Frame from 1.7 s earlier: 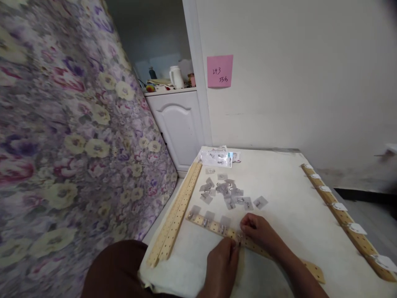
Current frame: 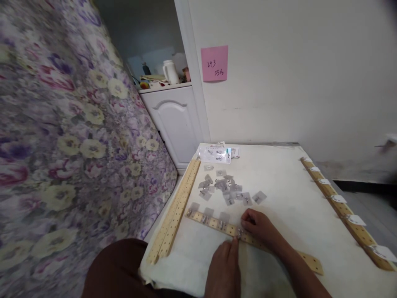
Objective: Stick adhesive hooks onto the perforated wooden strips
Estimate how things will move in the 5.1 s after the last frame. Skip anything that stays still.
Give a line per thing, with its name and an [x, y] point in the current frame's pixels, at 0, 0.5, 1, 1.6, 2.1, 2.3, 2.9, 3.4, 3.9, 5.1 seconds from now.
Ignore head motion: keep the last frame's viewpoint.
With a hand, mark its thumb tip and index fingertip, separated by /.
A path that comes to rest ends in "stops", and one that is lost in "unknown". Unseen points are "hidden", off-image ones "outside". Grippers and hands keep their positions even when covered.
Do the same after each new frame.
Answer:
clear square adhesive hook: [247, 199] [247, 199] [247, 199] [247, 199] [247, 199] [247, 199] [247, 199] [247, 199] [247, 199] [249, 217]
left hand: [231, 265]/[239, 239] [232, 263]/[238, 239] [232, 260]/[239, 239] [236, 242]/[240, 235] [234, 238]/[239, 239] [234, 238]/[239, 238] [234, 238]/[239, 238] [236, 238]/[239, 237] [231, 249]/[237, 240] [235, 246]/[235, 236]
right hand: [245, 224]/[244, 225] [245, 224]/[244, 225] [245, 224]/[245, 225] [245, 224]/[244, 225] [245, 223]/[245, 224] [245, 224]/[245, 224] [240, 230]/[244, 223] [241, 231]/[241, 221] [249, 214]/[248, 214] [257, 225]/[262, 233]

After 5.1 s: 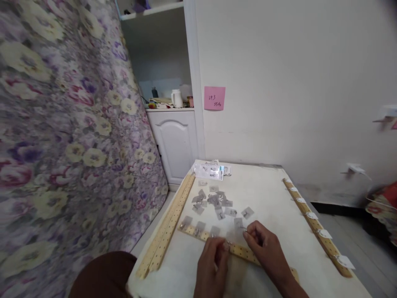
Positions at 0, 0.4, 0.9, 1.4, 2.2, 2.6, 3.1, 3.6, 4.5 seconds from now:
clear square adhesive hook: [239, 225] [233, 244] [242, 259] [239, 256] [252, 253] [249, 251] stops
left hand: [226, 252]/[227, 244] [227, 242]/[229, 249] [234, 252]/[232, 261] [235, 254]/[229, 262] [243, 280]/[247, 283] [246, 265]/[247, 272] [248, 262]/[249, 269] stops
right hand: [245, 233]/[250, 241] [242, 253]/[242, 255] [241, 242]/[242, 246] [241, 252]/[242, 251] [253, 240]/[248, 241] [250, 238]/[244, 240] [250, 238]/[244, 240] stops

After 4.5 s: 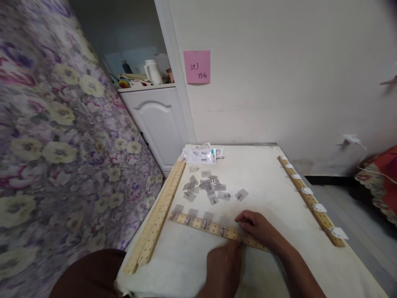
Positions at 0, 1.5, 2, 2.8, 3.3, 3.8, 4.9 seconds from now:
clear square adhesive hook: [241, 195] [241, 195] [241, 195] [241, 195] [241, 195] [246, 197] [264, 239]
left hand: [237, 248]/[240, 250] [237, 248]/[242, 248] [237, 250]/[241, 254] [236, 255]/[239, 262] [235, 255]/[238, 258] unknown
right hand: [243, 225]/[237, 223] [245, 234]/[235, 223] [245, 235]/[236, 222] [246, 235]/[236, 219] [248, 201]/[244, 198] [248, 201]/[246, 203] [274, 226]/[271, 224]

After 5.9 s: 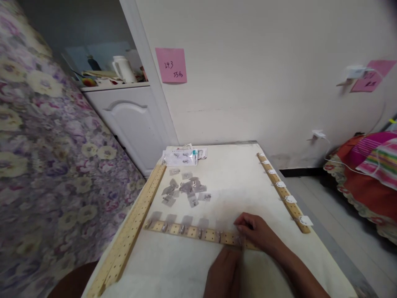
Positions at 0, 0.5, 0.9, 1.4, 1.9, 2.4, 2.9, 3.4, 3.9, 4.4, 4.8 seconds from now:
left hand: [238, 268]/[244, 263] [234, 268]/[243, 261] [234, 268]/[243, 255] [234, 269]/[242, 251] [232, 269]/[238, 247] [231, 271]/[238, 247] [230, 270]/[237, 248] [230, 270]/[238, 247] [230, 272]/[238, 247] [233, 256]/[239, 247] [233, 250]/[237, 253]

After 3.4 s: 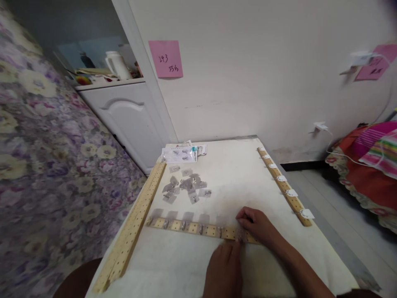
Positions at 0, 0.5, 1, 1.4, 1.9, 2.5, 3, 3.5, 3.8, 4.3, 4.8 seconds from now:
clear square adhesive hook: [194, 197] [194, 197] [194, 197] [194, 197] [194, 197] [194, 197] [194, 197] [194, 197] [195, 200] [214, 210] [258, 225]
left hand: [231, 264]/[238, 242] [231, 265]/[238, 242] [234, 250]/[240, 242] [234, 245]/[238, 247] [234, 247]/[240, 243] [233, 247]/[240, 240] [234, 245]/[238, 242] [188, 211]/[193, 209] [195, 203]/[196, 202] [209, 216]/[214, 219] [253, 246]/[258, 232]
right hand: [242, 222]/[240, 224] [242, 221]/[240, 223] [242, 222]/[240, 223] [243, 222]/[240, 223] [242, 224]/[240, 223] [242, 232]/[238, 223] [254, 213]/[250, 212] [252, 215]/[252, 218] [252, 215]/[252, 219] [249, 213]/[248, 213] [258, 219]/[259, 220]

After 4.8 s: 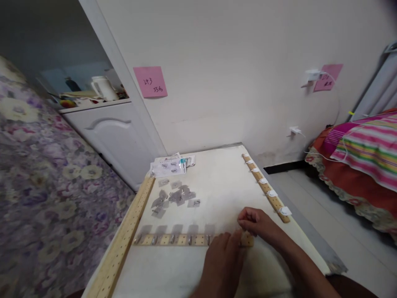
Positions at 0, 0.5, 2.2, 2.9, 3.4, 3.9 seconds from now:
clear square adhesive hook: [242, 229] [248, 237] stops
left hand: [237, 250]/[242, 236] [243, 274]/[248, 258] unknown
right hand: [240, 222]/[242, 224] [246, 230]/[248, 230] [248, 228]/[248, 227] [248, 236]/[247, 228] stops

